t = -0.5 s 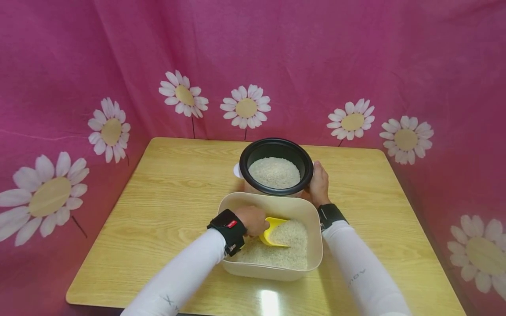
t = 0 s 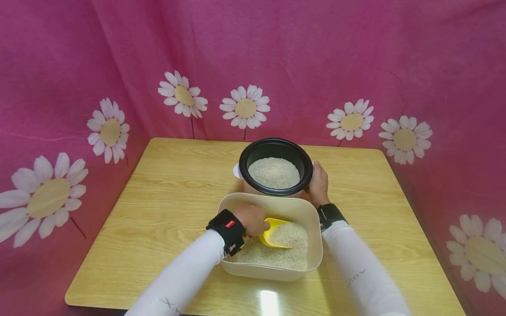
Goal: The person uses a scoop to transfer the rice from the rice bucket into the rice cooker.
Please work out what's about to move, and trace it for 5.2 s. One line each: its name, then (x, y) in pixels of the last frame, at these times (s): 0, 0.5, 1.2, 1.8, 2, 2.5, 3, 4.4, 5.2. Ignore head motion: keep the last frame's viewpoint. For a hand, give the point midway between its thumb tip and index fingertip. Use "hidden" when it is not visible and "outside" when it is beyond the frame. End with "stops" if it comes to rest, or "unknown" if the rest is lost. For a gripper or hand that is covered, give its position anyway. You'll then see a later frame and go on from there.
yellow plastic scoop: (272, 232) (272, 231) (274, 228) (273, 219) (271, 217) (265, 210) (265, 193) (264, 165) (261, 166)
left hand: (263, 229) (264, 229) (264, 227) (262, 217) (261, 215) (255, 211) (255, 196) (256, 171) (254, 175)

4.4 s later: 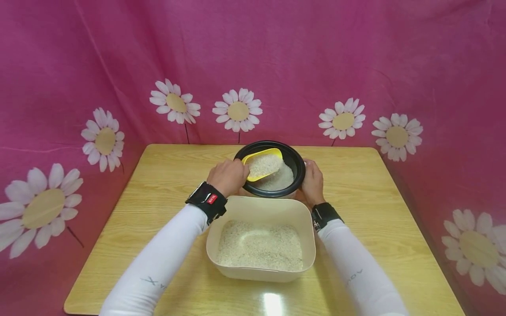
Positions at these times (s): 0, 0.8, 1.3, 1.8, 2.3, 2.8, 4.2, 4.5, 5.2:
yellow plastic scoop: (255, 168) (253, 168) (253, 168) (253, 159) (252, 159) (252, 172) (269, 224) (267, 226) (267, 220)
left hand: (247, 173) (246, 178) (246, 173) (249, 167) (245, 166) (243, 177) (258, 218) stops

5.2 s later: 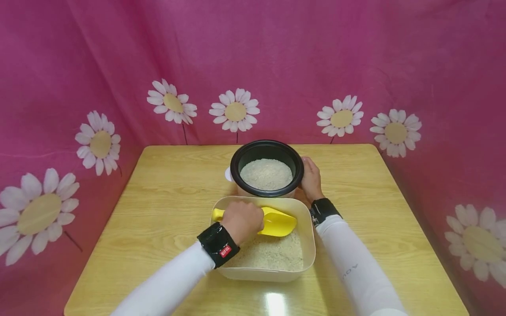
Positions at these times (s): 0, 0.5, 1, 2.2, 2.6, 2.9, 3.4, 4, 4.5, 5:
yellow plastic scoop: (266, 220) (262, 223) (264, 226) (267, 232) (266, 239) (265, 241) (263, 245) (263, 249) (263, 251) (265, 253)
left hand: (256, 221) (254, 223) (259, 229) (262, 230) (259, 235) (258, 236) (257, 240) stops

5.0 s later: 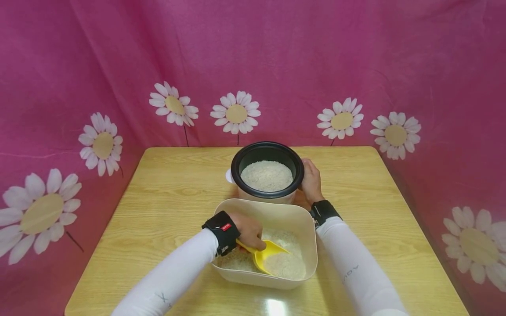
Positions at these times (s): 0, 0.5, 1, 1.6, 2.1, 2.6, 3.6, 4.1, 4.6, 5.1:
yellow plastic scoop: (265, 254) (265, 251) (267, 246) (261, 234) (262, 227) (261, 207) (252, 163) (251, 160) (249, 156) (250, 150)
left hand: (256, 244) (258, 242) (256, 238) (248, 229) (249, 225) (248, 209) (244, 173) (244, 169) (244, 163) (245, 159)

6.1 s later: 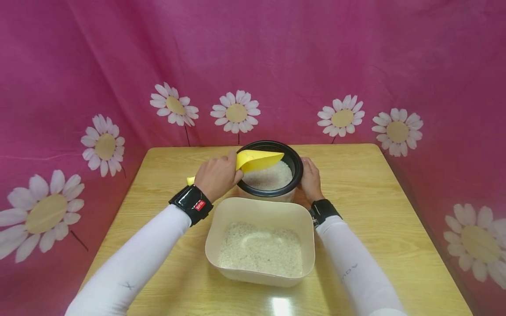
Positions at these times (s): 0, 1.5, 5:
yellow plastic scoop: (247, 162) (244, 216) hidden
left hand: (238, 166) (237, 211) unknown

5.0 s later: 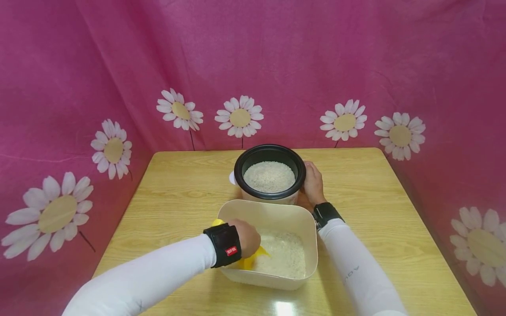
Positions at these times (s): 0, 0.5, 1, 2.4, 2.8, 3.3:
yellow plastic scoop: hidden (255, 255) (265, 253) (269, 233) (263, 227) (259, 215)

